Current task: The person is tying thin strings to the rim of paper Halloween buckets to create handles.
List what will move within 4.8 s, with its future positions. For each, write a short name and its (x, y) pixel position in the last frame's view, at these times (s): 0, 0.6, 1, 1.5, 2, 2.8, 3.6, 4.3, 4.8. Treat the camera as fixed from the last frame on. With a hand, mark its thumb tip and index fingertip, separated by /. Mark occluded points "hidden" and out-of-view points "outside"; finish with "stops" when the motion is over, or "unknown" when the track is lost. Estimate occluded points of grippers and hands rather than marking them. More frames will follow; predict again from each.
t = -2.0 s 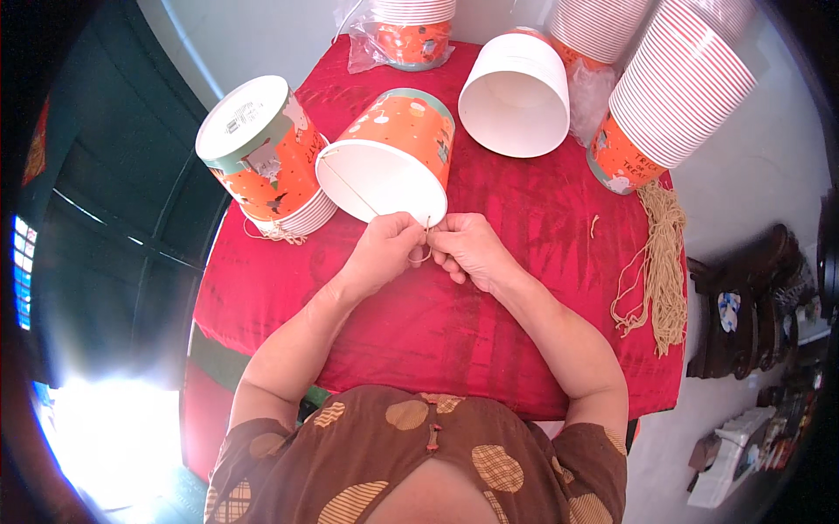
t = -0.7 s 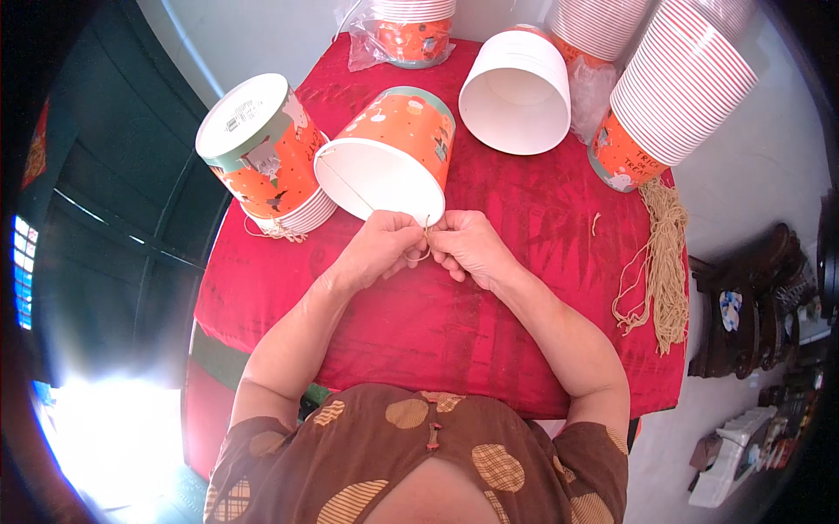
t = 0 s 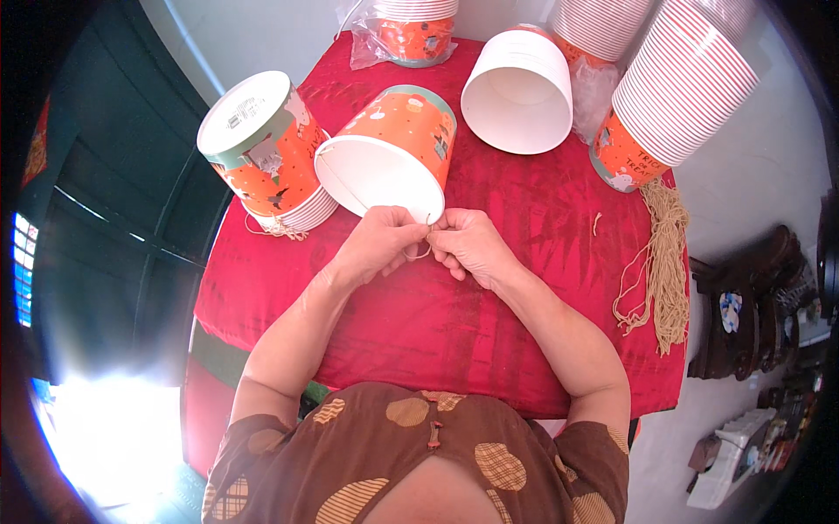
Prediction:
orange Halloween paper bucket: (389, 155) (391, 155) (391, 154) (392, 155) (392, 155) (389, 155) (392, 155) (411, 158) (415, 156)
thin tan handle string: (425, 236) (425, 236) (425, 236) (425, 235) (426, 234) (424, 234) (427, 233) (443, 223) (443, 218)
left hand: (422, 227)/(417, 240) (424, 227)/(421, 237) (423, 229)/(419, 236) (422, 227)/(418, 234) (419, 229)/(416, 236) (422, 228)/(418, 236) (423, 229)/(423, 239) (439, 221)/(437, 226) (443, 215)/(438, 220)
right hand: (430, 236)/(432, 242) (427, 235)/(430, 242) (426, 235)/(430, 241) (429, 231)/(430, 241) (429, 230)/(431, 240) (427, 233)/(429, 239) (425, 231)/(427, 244) (442, 225)/(444, 233) (445, 223)/(445, 227)

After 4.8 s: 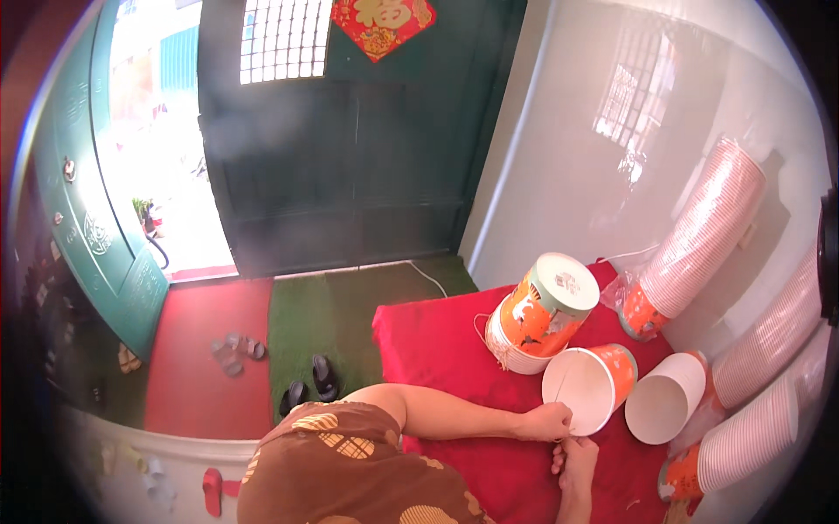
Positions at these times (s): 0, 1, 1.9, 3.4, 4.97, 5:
left hand: (566, 432)/(559, 432) (574, 421)/(572, 421) (569, 424)/(556, 432) stops

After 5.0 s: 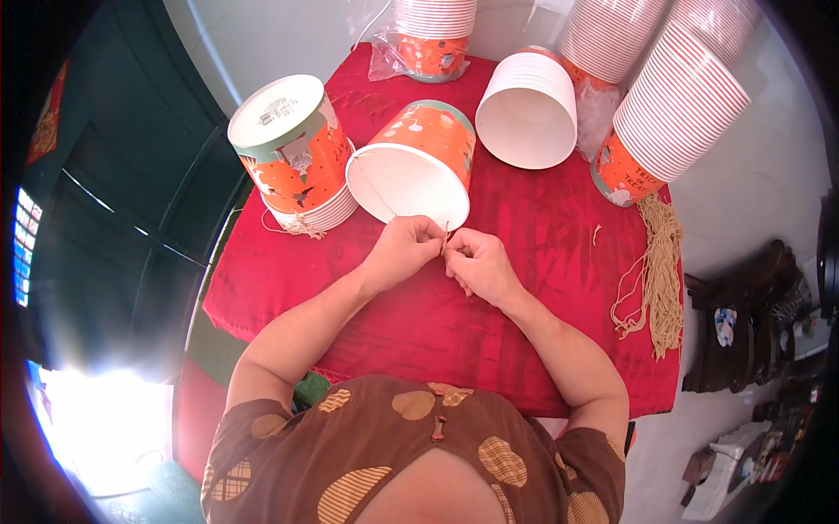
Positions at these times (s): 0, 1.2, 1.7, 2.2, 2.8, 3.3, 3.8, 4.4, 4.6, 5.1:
left hand: (439, 241)/(441, 242) (444, 225)/(443, 232) (445, 233)/(445, 247) (448, 245)/(445, 257) (449, 260)/(438, 267) (444, 264)/(436, 271) (445, 252)/(437, 259) (432, 255)/(436, 259) (433, 247)/(437, 256) (449, 236)/(447, 255)
right hand: (447, 252)/(447, 259) (445, 251)/(446, 259) (454, 228)/(447, 251) (454, 230)/(450, 256) (449, 233)/(446, 253) (447, 237)/(451, 251) (446, 237)/(447, 250) (449, 236)/(449, 252) stops

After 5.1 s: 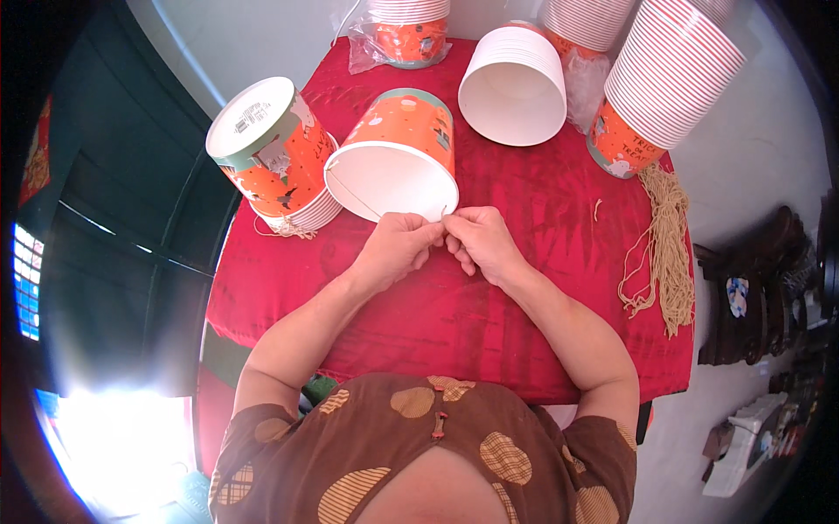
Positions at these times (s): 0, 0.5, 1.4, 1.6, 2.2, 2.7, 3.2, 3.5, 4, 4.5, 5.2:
thin tan handle string: (439, 225) (438, 229) (441, 233) (440, 230) (440, 230) (444, 236) (443, 238) (441, 238) (439, 244) stops
left hand: (441, 224)/(441, 244) (442, 237)/(440, 251) (438, 241)/(440, 253) (433, 241)/(436, 243) (436, 243)/(437, 254) (439, 244)/(441, 256) (443, 230)/(442, 240) (440, 231)/(438, 241) (438, 233)/(437, 242) (435, 232)/(436, 245) (430, 263)/(423, 257)
right hand: (446, 221)/(442, 238) (442, 218)/(445, 238) (445, 218)/(446, 235) (449, 214)/(448, 230) (454, 230)/(442, 240) (445, 248)/(448, 254) (446, 252)/(452, 254) (447, 253)/(453, 255) (450, 255)/(456, 257) (449, 252)/(451, 259) (467, 227)/(465, 240)

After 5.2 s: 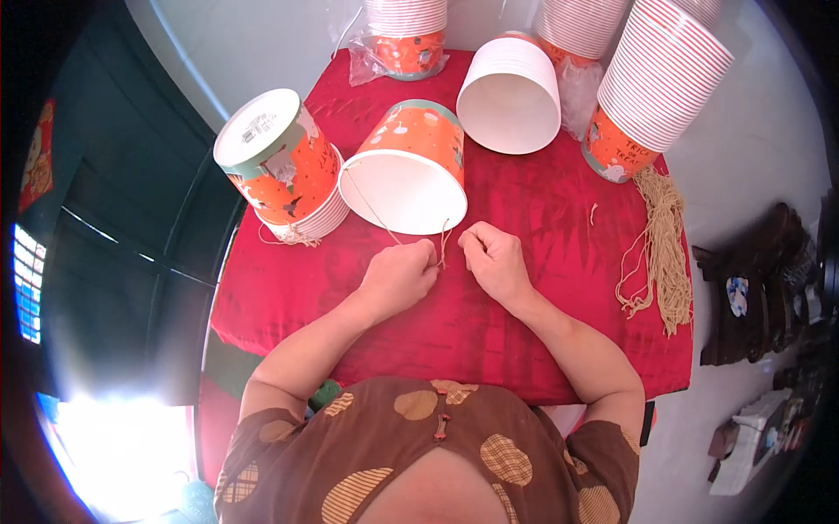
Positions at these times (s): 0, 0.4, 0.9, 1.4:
left hand: (432, 269)/(425, 264) (431, 263)/(426, 258) (432, 269)/(427, 266) (437, 284)/(431, 282)
right hand: (467, 234)/(465, 247) (458, 246)/(457, 233) (451, 256)/(451, 252) (467, 238)/(468, 235)

